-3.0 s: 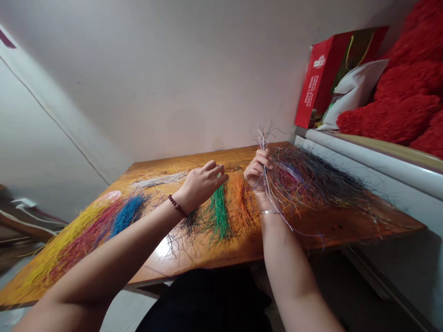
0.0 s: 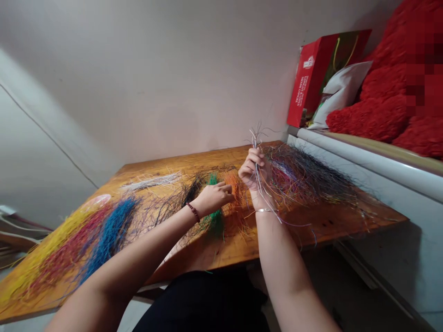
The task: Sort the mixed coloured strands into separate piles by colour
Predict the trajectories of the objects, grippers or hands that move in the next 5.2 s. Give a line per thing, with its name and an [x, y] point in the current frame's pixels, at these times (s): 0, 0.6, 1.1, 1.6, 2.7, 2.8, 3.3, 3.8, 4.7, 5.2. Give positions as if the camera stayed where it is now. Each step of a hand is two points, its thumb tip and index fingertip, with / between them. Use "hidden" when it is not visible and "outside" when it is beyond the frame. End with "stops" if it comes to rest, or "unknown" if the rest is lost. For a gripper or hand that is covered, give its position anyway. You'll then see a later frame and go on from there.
small bunch of mixed coloured strands: [258, 170] [205, 187] [196, 199] [196, 200] [204, 194] [204, 194] [202, 196] [200, 198] stops
thin purple strand: hidden hidden [180, 174] [182, 177] [158, 175] [150, 174] [172, 205] hidden hidden hidden
left hand: [231, 200]/[232, 201] [195, 181]/[203, 184] [172, 174]/[183, 175] [180, 176]/[184, 178] [151, 170]/[156, 171] [147, 171]/[152, 170] [166, 195]/[165, 195] [168, 208]/[174, 204] [168, 208]/[174, 207] [167, 210]/[171, 208]
right hand: [258, 151]/[257, 159] [197, 177]/[199, 186] [186, 189]/[192, 197] [186, 190]/[193, 197] [194, 182]/[199, 187] [194, 182]/[199, 187] [192, 184]/[197, 190] stops

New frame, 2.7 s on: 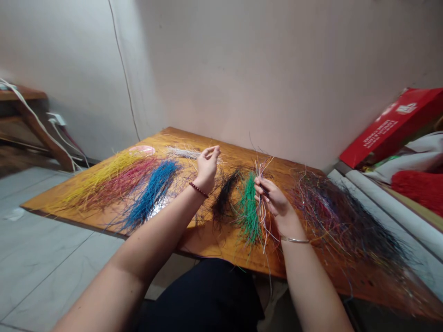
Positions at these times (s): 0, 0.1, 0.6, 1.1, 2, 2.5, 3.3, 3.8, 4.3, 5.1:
thin purple strand: [220, 154] [214, 150] [212, 186] hidden hidden hidden hidden hidden hidden hidden
left hand: [219, 148]/[219, 150] [214, 146]/[215, 147] [212, 174]/[210, 174] [211, 187]/[217, 187] [214, 188]/[217, 189] [214, 190]/[215, 189] [215, 188]/[216, 189] [215, 193]/[217, 193] [220, 184]/[222, 185] [218, 140]/[216, 141]

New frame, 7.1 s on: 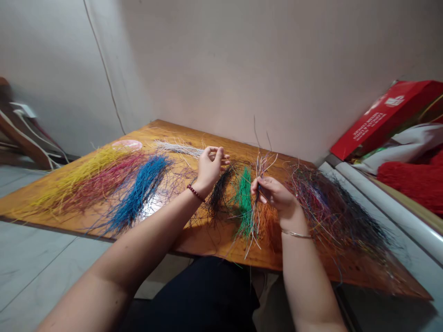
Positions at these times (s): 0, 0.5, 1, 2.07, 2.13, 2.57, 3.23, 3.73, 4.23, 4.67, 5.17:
small bunch of mixed coloured strands: [258, 190] [283, 182] [279, 188] [251, 189] [250, 189] [255, 187] [262, 188] [269, 188] [286, 187] [290, 188] [291, 184]
thin brown strand: hidden hidden hidden [245, 166] [245, 166] [233, 157] [216, 153] [204, 150] [204, 152] [226, 145] hidden
left hand: [223, 147]/[222, 152] [225, 153]/[223, 154] [229, 159]/[228, 157] [244, 167]/[245, 171] [243, 166]/[244, 169] [228, 155]/[230, 156] [210, 148]/[213, 149] [196, 144]/[198, 145] [198, 145]/[201, 147] [226, 140]/[227, 144] [239, 134]/[238, 137]
right hand: [257, 179]/[253, 190] [281, 173]/[277, 180] [274, 176]/[273, 184] [246, 176]/[242, 184] [246, 176]/[243, 184] [253, 174]/[249, 181] [259, 173]/[257, 180] [267, 172]/[269, 179] [286, 171]/[290, 181] [293, 169]/[289, 180] [295, 169]/[289, 177]

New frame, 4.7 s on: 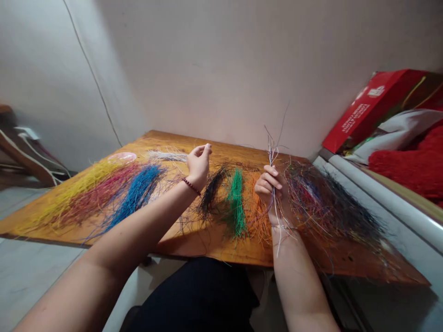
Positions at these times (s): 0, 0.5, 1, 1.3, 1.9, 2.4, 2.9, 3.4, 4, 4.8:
small bunch of mixed coloured strands: [273, 184] [273, 181] [277, 180] [256, 182] [240, 186] [242, 190] [251, 186] [246, 188] [234, 191] [233, 190]
thin dark strand: hidden hidden hidden hidden hidden [207, 151] [211, 166] [213, 176] hidden hidden
left hand: [210, 144]/[212, 148] [227, 137]/[227, 140] [229, 150]/[225, 150] [232, 151]/[231, 150] [237, 170]/[235, 175] [211, 149]/[208, 149] unknown
right hand: [273, 166]/[272, 177] [275, 166]/[271, 175] [275, 162]/[275, 170] [258, 165]/[251, 170] [236, 175]/[230, 183] [237, 177]/[233, 183] [246, 173]/[243, 177] [240, 176]/[235, 181] [225, 182]/[223, 189] [225, 182]/[223, 187]

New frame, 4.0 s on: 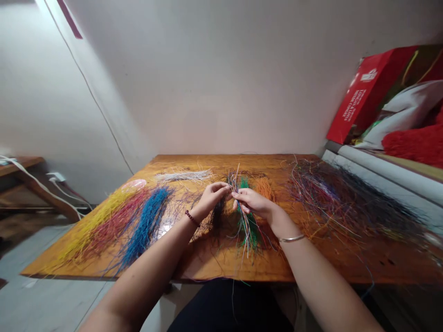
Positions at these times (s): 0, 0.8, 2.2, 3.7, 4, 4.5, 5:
left hand: [231, 188]/[230, 192] [222, 180]/[222, 184] [209, 178]/[212, 179] [228, 184]/[227, 187] [227, 185]/[225, 187] [223, 184]/[223, 186] [225, 182]/[227, 185]
right hand: [230, 194]/[229, 201] [230, 194]/[228, 199] [240, 188]/[236, 191] [228, 197]/[227, 204] [228, 198]/[226, 204] stops

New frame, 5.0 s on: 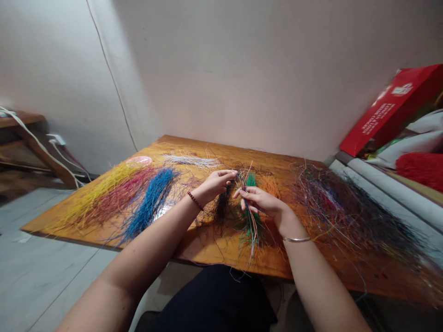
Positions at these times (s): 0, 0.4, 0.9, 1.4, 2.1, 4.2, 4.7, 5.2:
small bunch of mixed coloured strands: [246, 199] [246, 199] [249, 197] [248, 197] [245, 200] [251, 195] [255, 193] [258, 190]
single white strand: hidden hidden hidden hidden hidden [223, 169] [219, 165] [217, 161]
left hand: [239, 174]/[239, 178] [239, 176]/[239, 177] [237, 172]/[238, 173] [238, 170]/[236, 170] [240, 179]/[241, 171] [205, 157]/[203, 160] unknown
right hand: [239, 193]/[234, 199] [239, 192]/[234, 197] [245, 185]/[240, 189] [242, 186]/[237, 191] [238, 189]/[237, 195] [244, 185]/[240, 189] [249, 183]/[244, 186] [256, 180]/[251, 183]

